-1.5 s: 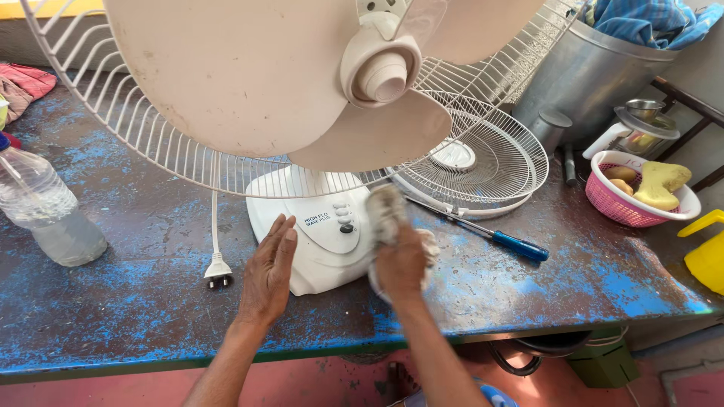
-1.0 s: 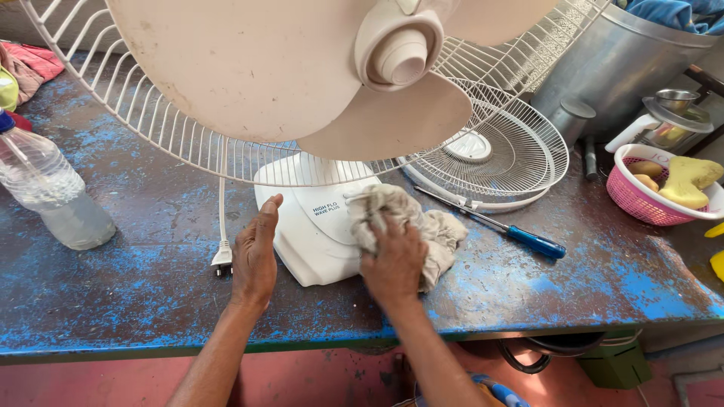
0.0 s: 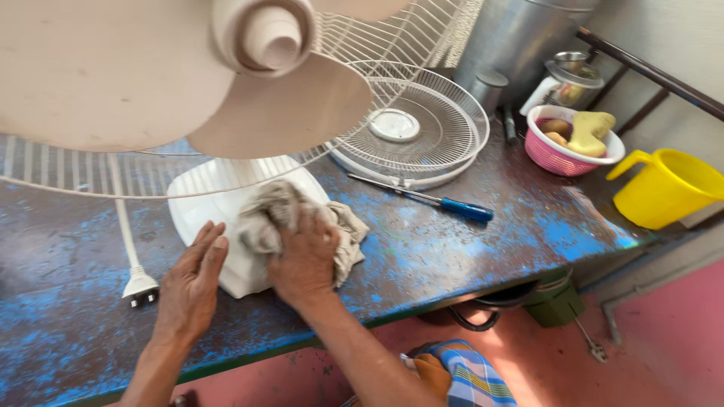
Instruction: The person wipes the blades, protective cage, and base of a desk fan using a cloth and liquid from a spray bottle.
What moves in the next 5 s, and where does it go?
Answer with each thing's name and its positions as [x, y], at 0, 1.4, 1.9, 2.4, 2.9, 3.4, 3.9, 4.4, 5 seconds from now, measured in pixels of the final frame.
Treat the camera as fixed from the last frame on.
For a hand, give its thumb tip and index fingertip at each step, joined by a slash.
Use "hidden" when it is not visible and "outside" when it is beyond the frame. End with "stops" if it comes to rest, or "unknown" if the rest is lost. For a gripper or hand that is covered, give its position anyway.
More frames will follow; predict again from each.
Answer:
grey cleaning cloth: [292, 220] [270, 231] [255, 259] [235, 281] [224, 219] outside [20, 230] hidden outside
beige three-blade fan rotor: [267, 36] [267, 36] [267, 36] [267, 36] [267, 36] outside outside outside outside
left hand: [221, 242]/[222, 225] [195, 242]/[195, 232] [182, 248]/[191, 229] [152, 250]/[162, 233] outside outside unknown
right hand: [270, 261]/[267, 223] [264, 263]/[263, 224] [236, 297]/[211, 273] [316, 221]/[243, 223] [232, 198]/[247, 159] outside [108, 201]/[29, 77] unknown

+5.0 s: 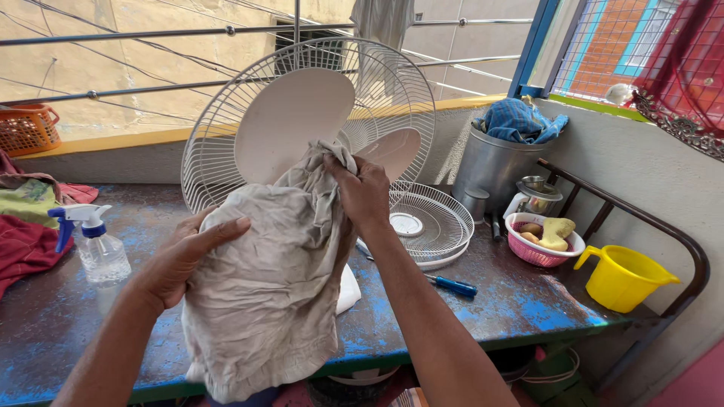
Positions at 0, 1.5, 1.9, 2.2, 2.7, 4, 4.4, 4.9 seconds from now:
grey cleaning cloth: [269, 277] [266, 234] [279, 214] [272, 226] [262, 235] [271, 267] [268, 233] [279, 272]
beige three-blade fan rotor: [334, 153] [327, 180] stops
left hand: [240, 226]/[245, 219] [246, 111]/[255, 125] [270, 103]/[281, 110] [266, 93]/[283, 98] [297, 96]/[305, 82] [254, 163]/[272, 156] [244, 98]/[268, 97] [257, 170]/[276, 165]
right hand: [329, 159]/[330, 164] [307, 124]/[351, 88] [296, 123]/[350, 65] [290, 134]/[331, 62] [292, 141]/[321, 68] [310, 107]/[334, 76] [303, 112]/[324, 81] [298, 113]/[319, 81]

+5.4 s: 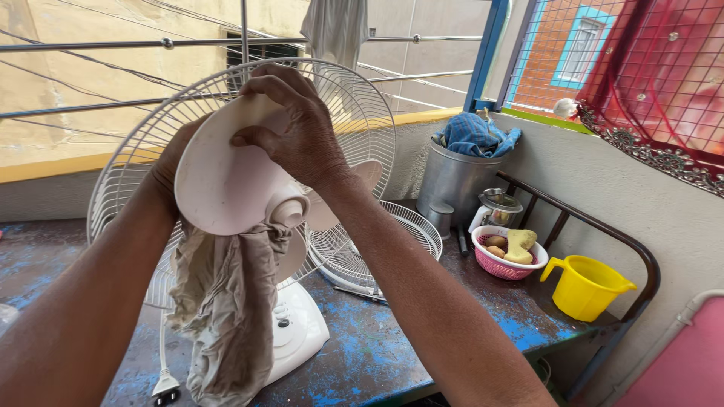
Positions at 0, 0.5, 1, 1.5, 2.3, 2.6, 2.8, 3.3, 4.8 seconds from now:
grey cleaning cloth: [228, 308] [231, 290] [233, 284] [225, 276] [227, 283] [235, 285] [234, 285] [219, 290] [231, 288]
left hand: [251, 136]/[266, 124] [253, 138]/[274, 128] [247, 131]/[267, 125] [258, 132]/[276, 134] [182, 130]/[196, 130] [233, 129]/[248, 133] [226, 138]/[242, 143] [205, 123]/[229, 128] [239, 110]/[262, 115]
right hand: [231, 144]/[241, 95] [228, 145]/[239, 95] [233, 141]/[246, 91] [232, 139]/[249, 91] [231, 141]/[238, 84] [228, 147]/[228, 80] [228, 147]/[237, 83] [230, 140]/[240, 90] [256, 133]/[270, 88]

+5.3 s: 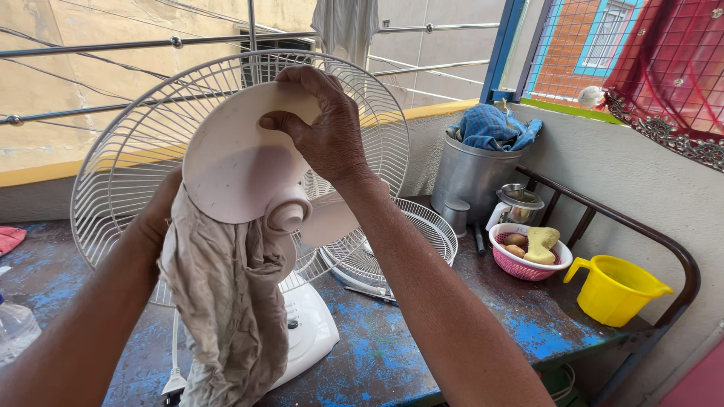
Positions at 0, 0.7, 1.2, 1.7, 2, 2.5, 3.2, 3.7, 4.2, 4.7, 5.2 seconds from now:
grey cleaning cloth: [226, 296] [236, 319] [208, 336] [205, 329] [194, 341] [176, 332] [203, 358] [303, 360] [186, 327] [173, 376] [213, 350]
beige three-blade fan rotor: [287, 214] [284, 210] [274, 216] [270, 219] [269, 216] [287, 214] [272, 224] [284, 216] [287, 211] stops
left hand: [205, 163]/[236, 165] [201, 211]/[222, 210] [145, 271]/[189, 247] [142, 283]/[160, 266] [160, 283]/[173, 259] [138, 238]/[147, 208] [135, 258]/[171, 192] [208, 272]/[176, 226] [36, 243]/[62, 228] [81, 277]/[86, 269] [125, 203]/[189, 188]
right hand: [257, 125]/[277, 81] [258, 120]/[277, 76] [248, 121]/[266, 71] [250, 131]/[274, 58] [268, 172]/[296, 127] [296, 206]/[314, 186] [136, 324]/[182, 197] [199, 237]/[193, 240] [176, 178]/[191, 132] [215, 147]/[228, 124] [242, 140]/[255, 108]

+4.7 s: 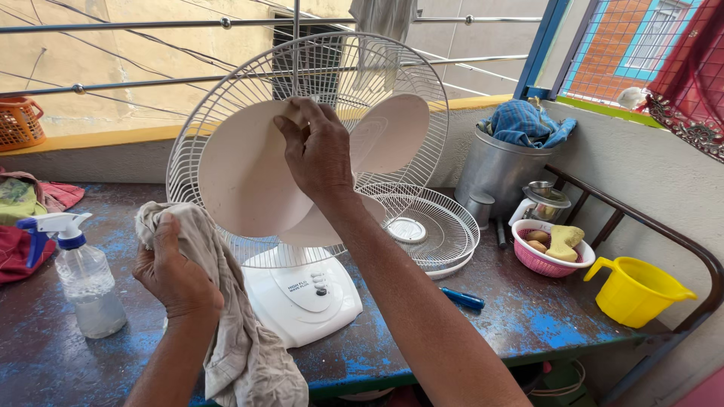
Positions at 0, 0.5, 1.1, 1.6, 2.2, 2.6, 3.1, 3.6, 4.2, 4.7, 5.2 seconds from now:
grey cleaning cloth: [232, 311] [266, 292] [279, 268] [285, 260] [285, 265] [280, 275] [282, 272] [278, 271] [278, 278] [271, 277] [254, 262]
left hand: [167, 221]/[170, 215] [209, 162]/[252, 156] [249, 118]/[286, 119] [205, 125]/[247, 120] [205, 130]/[255, 136] [231, 129]/[257, 135] [216, 132]/[234, 128] [203, 189]/[236, 164] [199, 153]/[257, 140] [204, 155]/[253, 147] [200, 159]/[226, 121]
right hand: [278, 121]/[289, 102] [300, 117]/[312, 90] [259, 150]/[287, 80] [254, 154]/[294, 83] [257, 161]/[287, 88] [247, 162]/[272, 104] [247, 160]/[285, 92] [266, 134]/[308, 92] [264, 135]/[308, 91] [261, 133]/[308, 95] [267, 127]/[315, 91]

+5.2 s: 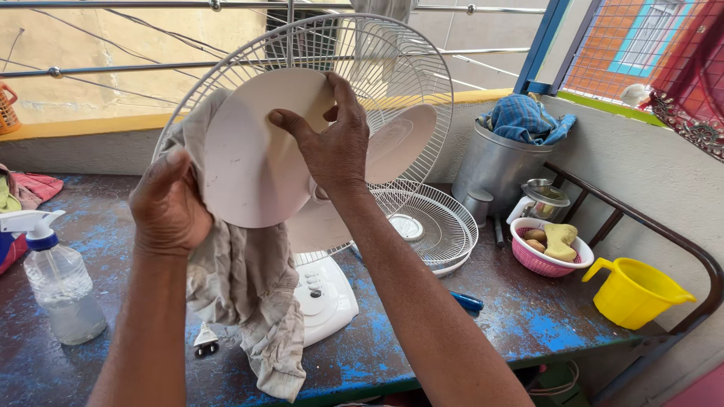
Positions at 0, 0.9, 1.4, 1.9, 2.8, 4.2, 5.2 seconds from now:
grey cleaning cloth: [249, 277] [275, 302] [248, 285] [235, 297] [231, 288] [225, 296] [262, 317]
left hand: [183, 157]/[216, 112] [200, 203]/[271, 195] [154, 239]/[201, 206] [168, 229]/[189, 209] [161, 230]/[192, 198] [200, 202]/[208, 201] [255, 185]/[244, 182]
right hand: [265, 119]/[320, 79] [258, 126]/[310, 88] [275, 112]/[327, 81] [324, 122]/[370, 77] [307, 195]/[318, 183] [307, 226]/[329, 214] [338, 208]/[337, 205]

